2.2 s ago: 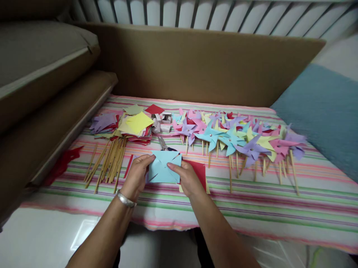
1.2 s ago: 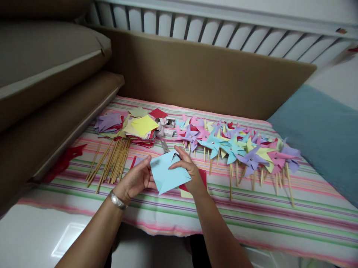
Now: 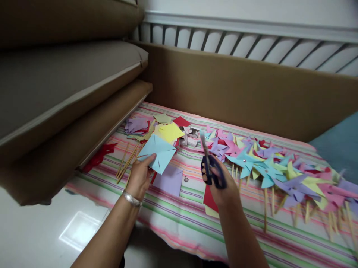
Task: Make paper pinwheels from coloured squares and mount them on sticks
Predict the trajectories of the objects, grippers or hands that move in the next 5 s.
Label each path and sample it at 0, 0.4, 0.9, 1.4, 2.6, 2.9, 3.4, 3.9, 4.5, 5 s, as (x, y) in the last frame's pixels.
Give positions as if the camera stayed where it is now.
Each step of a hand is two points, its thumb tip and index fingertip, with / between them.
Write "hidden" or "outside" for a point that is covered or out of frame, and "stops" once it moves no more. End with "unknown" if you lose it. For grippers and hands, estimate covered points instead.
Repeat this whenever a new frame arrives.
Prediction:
light blue paper square: (157, 153) (159, 150) (169, 153) (167, 154) (170, 163) (172, 164) (172, 165) (170, 165) (171, 165) (167, 163)
navy-handled scissors: (209, 162) (187, 193) (184, 191) (180, 190) (203, 197) (199, 199) (196, 197) (195, 197) (194, 197) (196, 202)
left hand: (157, 154)/(154, 153) (161, 151)/(157, 147) (170, 154)/(167, 150) (168, 154)/(165, 150) (170, 163)/(168, 159) (173, 163)/(169, 160) (174, 164)/(171, 159) (172, 164)/(169, 158) (172, 164)/(169, 159) (169, 163)/(165, 156)
right hand: (211, 166)/(209, 155) (177, 210)/(175, 184) (179, 193)/(172, 191) (175, 193)/(170, 189) (203, 201)/(193, 197) (199, 206)/(191, 203) (193, 204)/(184, 196) (190, 204)/(183, 196) (189, 204)/(182, 195) (198, 217)/(190, 208)

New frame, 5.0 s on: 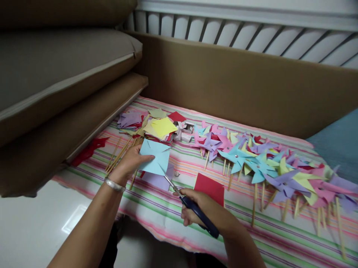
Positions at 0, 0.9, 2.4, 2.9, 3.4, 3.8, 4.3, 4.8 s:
light blue paper square: (155, 157) (191, 174) (159, 158) (159, 157) (159, 158) (159, 163) (186, 182) (183, 171)
navy-handled scissors: (182, 196) (217, 167) (181, 190) (179, 190) (180, 190) (201, 182) (205, 168) (203, 169)
left hand: (156, 157)/(154, 151) (180, 166)/(182, 169) (160, 157)/(160, 152) (160, 156)/(159, 152) (160, 156)/(159, 151) (160, 163)/(160, 157) (184, 177)/(185, 175) (186, 170)/(184, 164)
right hand: (182, 210)/(176, 202) (204, 172)/(209, 160) (174, 196)/(171, 191) (172, 197)/(168, 187) (169, 198)/(168, 188) (196, 198)/(192, 177) (195, 180)/(196, 165) (192, 173)/(197, 163)

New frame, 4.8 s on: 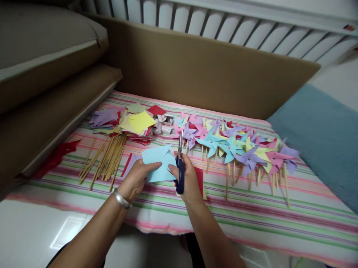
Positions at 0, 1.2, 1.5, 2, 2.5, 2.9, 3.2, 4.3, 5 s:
light blue paper square: (161, 164) (120, 157) (120, 157) (119, 157) (131, 157) (213, 208) (258, 207) (247, 215) (236, 233)
navy-handled scissors: (180, 158) (162, 184) (162, 183) (162, 184) (163, 185) (254, 165) (277, 168) (259, 171) (226, 174)
lilac paper square: (134, 162) (134, 162) (134, 162) (134, 162) (134, 162) (134, 162) (134, 162) (134, 162) (148, 174)
left hand: (163, 162)/(163, 156) (138, 156)/(138, 149) (138, 155)/(138, 146) (137, 155)/(137, 147) (138, 154)/(138, 145) (170, 175)/(167, 170) (198, 179)/(192, 173) (215, 212)/(208, 180) (139, 183)/(139, 169)
right hand: (169, 164)/(175, 153) (156, 194)/(154, 188) (154, 193)/(152, 183) (155, 191)/(152, 183) (160, 199)/(158, 187) (274, 185)/(227, 159) (313, 192)/(241, 156) (276, 192)/(235, 163) (233, 187)/(209, 170)

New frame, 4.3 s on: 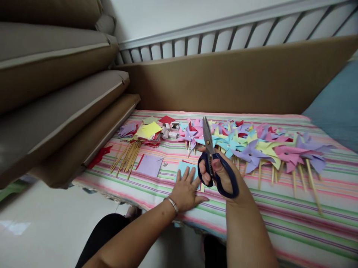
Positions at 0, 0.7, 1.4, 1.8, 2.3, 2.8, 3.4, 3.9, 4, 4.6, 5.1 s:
navy-handled scissors: (210, 150) (191, 155) (182, 156) (179, 156) (179, 158) (179, 158) (177, 159) (172, 158) (167, 162) (161, 170) (161, 170)
lilac paper square: (150, 165) (152, 165) (151, 160) (151, 162) (152, 164) (152, 164) (153, 159) (145, 146) stops
left hand: (209, 201)/(204, 174) (148, 174)/(149, 165) (148, 166)/(149, 163) (148, 172)/(149, 164) (148, 171)/(149, 163) (146, 172)/(150, 165) (148, 165)/(150, 161) (145, 148)/(145, 148) stops
right hand: (212, 160)/(201, 149) (189, 160)/(184, 155) (179, 160)/(177, 157) (177, 161)/(175, 158) (177, 162)/(175, 160) (176, 163)/(174, 160) (175, 162)/(173, 160) (172, 165)/(166, 160) (166, 168)/(163, 162) (155, 172)/(158, 172) (155, 174)/(157, 172)

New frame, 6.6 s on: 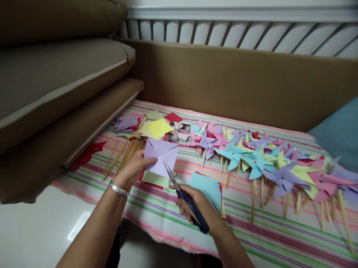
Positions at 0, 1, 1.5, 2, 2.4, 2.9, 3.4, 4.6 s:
navy-handled scissors: (179, 190) (174, 189) (170, 186) (171, 186) (171, 186) (173, 184) (174, 184) (288, 175)
lilac paper square: (160, 157) (147, 145) (157, 148) (160, 148) (159, 148) (160, 150) (159, 150) (221, 191)
left hand: (160, 160)/(158, 154) (150, 147)/(150, 144) (160, 152)/(156, 146) (160, 152)/(159, 148) (159, 152)/(157, 147) (163, 153)/(160, 150) (163, 153)/(162, 149) (191, 182)/(187, 175)
right hand: (173, 197)/(170, 187) (176, 199)/(167, 189) (166, 189)/(163, 188) (167, 189)/(165, 189) (166, 188)/(164, 187) (168, 188)/(166, 184) (168, 188)/(166, 180) (315, 185)/(254, 164)

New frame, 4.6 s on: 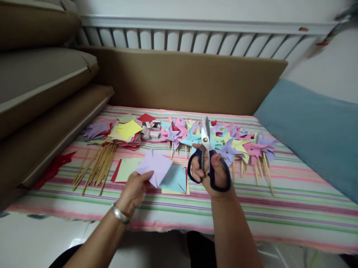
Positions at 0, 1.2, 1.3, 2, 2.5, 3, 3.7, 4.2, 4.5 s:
navy-handled scissors: (207, 148) (210, 155) (207, 155) (193, 158) (190, 159) (189, 158) (184, 161) (182, 165) (180, 165)
lilac paper square: (155, 167) (180, 182) (179, 182) (175, 186) stops
pale green paper square: (128, 169) (128, 169) (128, 169) (132, 171) (133, 171) (134, 169) stops
left hand: (154, 171)/(153, 167) (191, 210)/(182, 182) (189, 211)/(183, 182) (127, 183)/(130, 171) (126, 181)/(129, 170) (127, 181)/(128, 171) (129, 180)/(131, 173) (132, 181)/(133, 173) (131, 182)/(132, 172)
right hand: (216, 151)/(192, 145) (217, 159)/(196, 150) (213, 159)/(195, 150) (196, 162)/(183, 155) (194, 163)/(181, 156) (193, 163)/(180, 157) (190, 164)/(175, 161) (189, 167)/(173, 163) (187, 168)/(172, 165)

